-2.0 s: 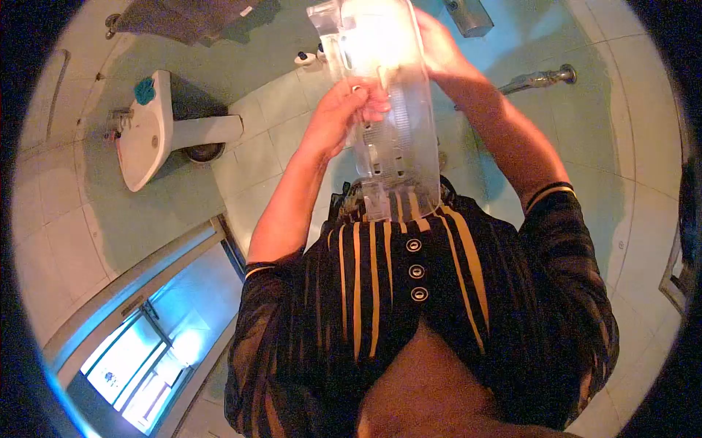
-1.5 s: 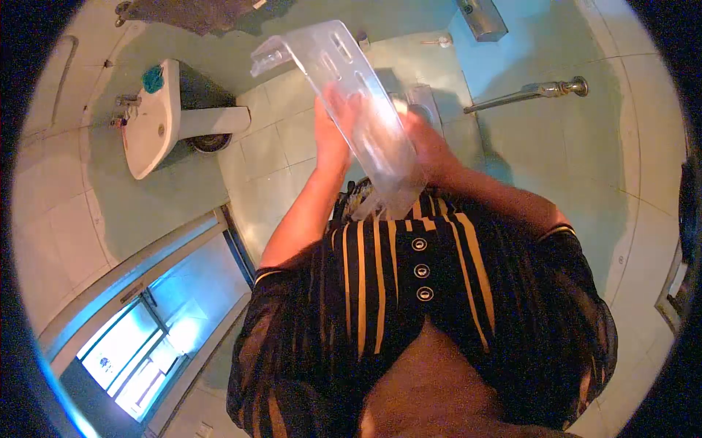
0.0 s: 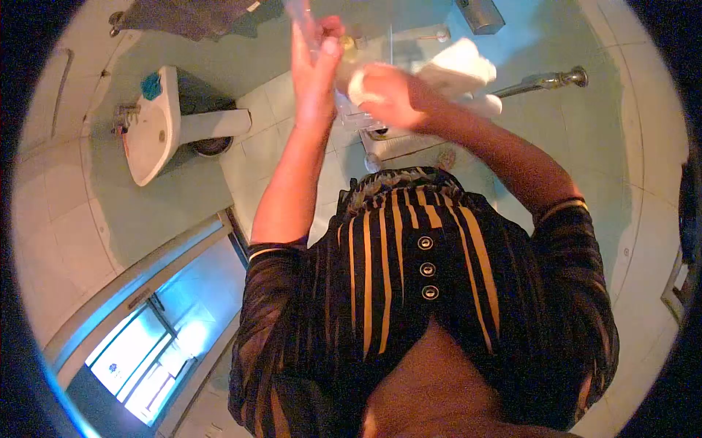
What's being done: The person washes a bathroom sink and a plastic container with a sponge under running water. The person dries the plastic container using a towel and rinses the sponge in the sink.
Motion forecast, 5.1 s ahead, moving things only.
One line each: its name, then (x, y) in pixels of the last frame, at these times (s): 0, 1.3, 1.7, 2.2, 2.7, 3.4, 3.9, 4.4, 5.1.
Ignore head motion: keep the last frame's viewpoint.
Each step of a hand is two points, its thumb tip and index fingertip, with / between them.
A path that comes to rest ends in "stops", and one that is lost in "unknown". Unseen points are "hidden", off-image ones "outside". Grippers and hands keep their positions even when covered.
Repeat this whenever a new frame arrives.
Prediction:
clear plastic container: (346, 60) (370, 87) (358, 78) (292, 58) (353, 94) (310, 93) (339, 104) (366, 111) (355, 109)
white towel: (444, 74) (383, 37) (415, 32) (362, 98) (392, 58) (391, 123) (372, 85) (381, 42) (404, 77)
left hand: (334, 43)/(297, 6) (329, 67)/(352, 55) (295, 66)/(337, 54) (308, 66)/(287, 62) (353, 103)/(369, 89) (309, 105)/(319, 88) (336, 119)/(346, 101) (356, 125)/(363, 107) (337, 124)/(337, 93)
right hand: (372, 98)/(370, 88) (390, 41)/(388, 23) outside (366, 77)/(381, 55) (401, 58)/(387, 54) (394, 110)/(389, 97) (378, 108)/(371, 91) (370, 24)/(370, 13) (411, 52)/(398, 44)

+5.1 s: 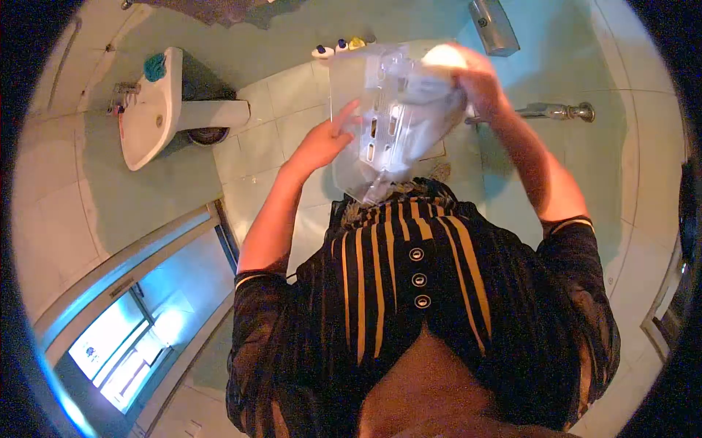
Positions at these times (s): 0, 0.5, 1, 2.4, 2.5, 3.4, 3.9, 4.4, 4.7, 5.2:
clear plastic container: (371, 120) (378, 132) (313, 68) (322, 36) (315, 30) (159, 78) (195, 59) (196, 48) (126, 65) (155, 86)
white towel: (428, 99) (420, 64) (380, 122) (438, 89) (437, 76) (297, 80) (247, 62) (265, 13) (239, 38) (278, 76)
left hand: (351, 134)/(354, 101) (357, 144)/(362, 110) (321, 80)/(309, 57) (338, 48)/(312, 31) (328, 54)/(302, 38) (143, 97)/(156, 78) (189, 55)/(208, 48) (179, 42)/(199, 35) (121, 62)/(132, 46) (147, 81)/(163, 72)
right hand: (439, 75)/(426, 63) (438, 66)/(424, 60) (416, 82)/(400, 78) (491, 61)/(466, 55) (491, 48)/(464, 46) (267, 30)/(261, 36) (207, 36)/(197, 44) outside outside (307, 56)/(317, 54)

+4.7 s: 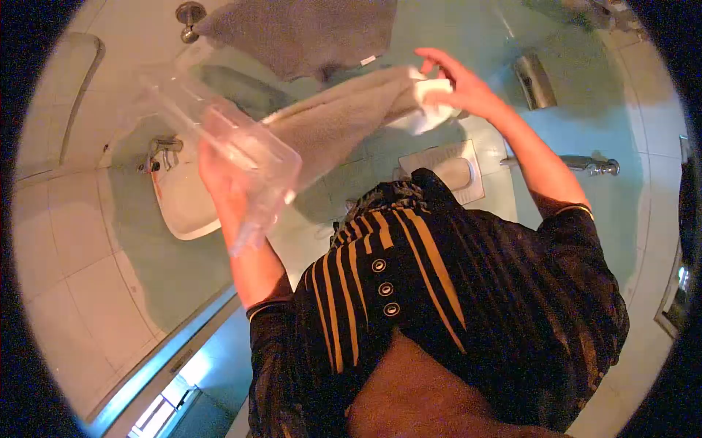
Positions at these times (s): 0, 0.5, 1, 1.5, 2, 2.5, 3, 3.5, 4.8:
clear plastic container: (219, 142) (256, 164) (278, 147) (275, 173) (286, 168) (291, 215) (259, 267) (251, 258) (246, 110)
white towel: (351, 115) (382, 157) (541, 31) outside (492, 23) stops
teal sponge cloth: (203, 124) (203, 124) (203, 124) (203, 124) (203, 124) (203, 124) (203, 124) (224, 107) (225, 159)
left hand: (207, 134)/(225, 113) (240, 161)/(256, 148) (263, 145)/(279, 133) (264, 171)/(275, 156) (263, 175)/(272, 158) (286, 231)/(287, 220) (250, 282)/(252, 273) (245, 261)/(248, 258) (238, 118)/(241, 117)
right hand: (430, 94)/(418, 60) (460, 167)/(455, 156) outside outside outside (392, 137)/(388, 135) (278, 150)/(269, 144) (238, 112)/(229, 110) (267, 95)/(265, 105)

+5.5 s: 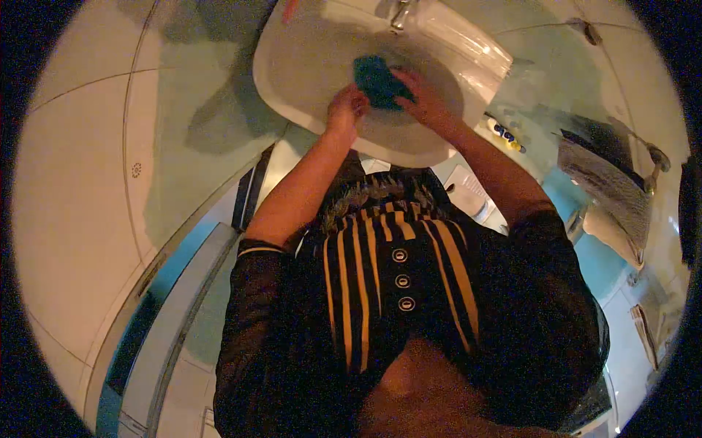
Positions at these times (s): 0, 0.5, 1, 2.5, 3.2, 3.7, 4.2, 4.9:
teal sponge cloth: (380, 82) (336, 55) (287, 72) (376, 93) (378, 98) (382, 102) (380, 72) (445, 141)
left hand: (351, 89)/(357, 88) (288, 93)/(295, 86) (265, 99)/(272, 91) (336, 72)/(327, 63) (372, 74)/(388, 85) (386, 102)/(402, 100) (408, 98)/(403, 98) (463, 163)/(467, 167)
right hand: (400, 105)/(395, 80) (342, 61)/(334, 41) (298, 95)/(291, 90) (416, 91)/(413, 68) (385, 123)/(374, 114) (407, 84)/(369, 75) (361, 75)/(364, 69) (473, 140)/(433, 116)

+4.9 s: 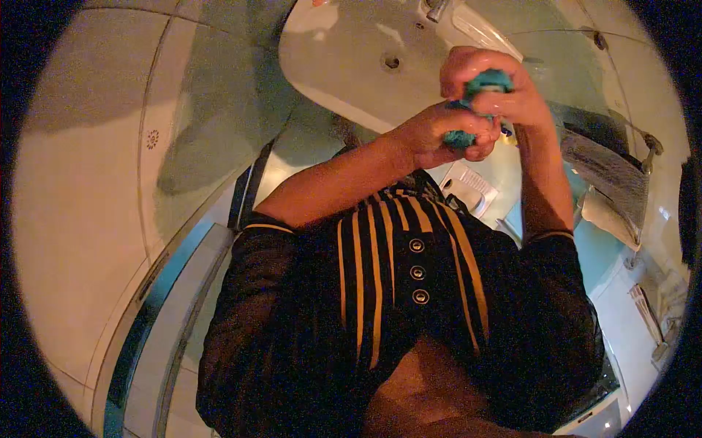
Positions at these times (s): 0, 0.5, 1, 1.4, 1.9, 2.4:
clear plastic container: (480, 35) (480, 35) (480, 35) (469, 50) (480, 164) (330, 280)
teal sponge cloth: (477, 104) (418, 74) (360, 101) (296, 218) (295, 262) (283, 323)
left hand: (489, 128)/(491, 134) (442, 111)/(435, 112) (367, 123)/(354, 104) (320, 214)/(312, 209) (310, 255)/(308, 250) (291, 316)/(292, 314)
right hand: (501, 104)/(466, 84) (397, 61)/(403, 75) (448, 73)/(446, 57) (500, 74)/(504, 61) (504, 190)/(503, 179) (360, 286)/(358, 278)

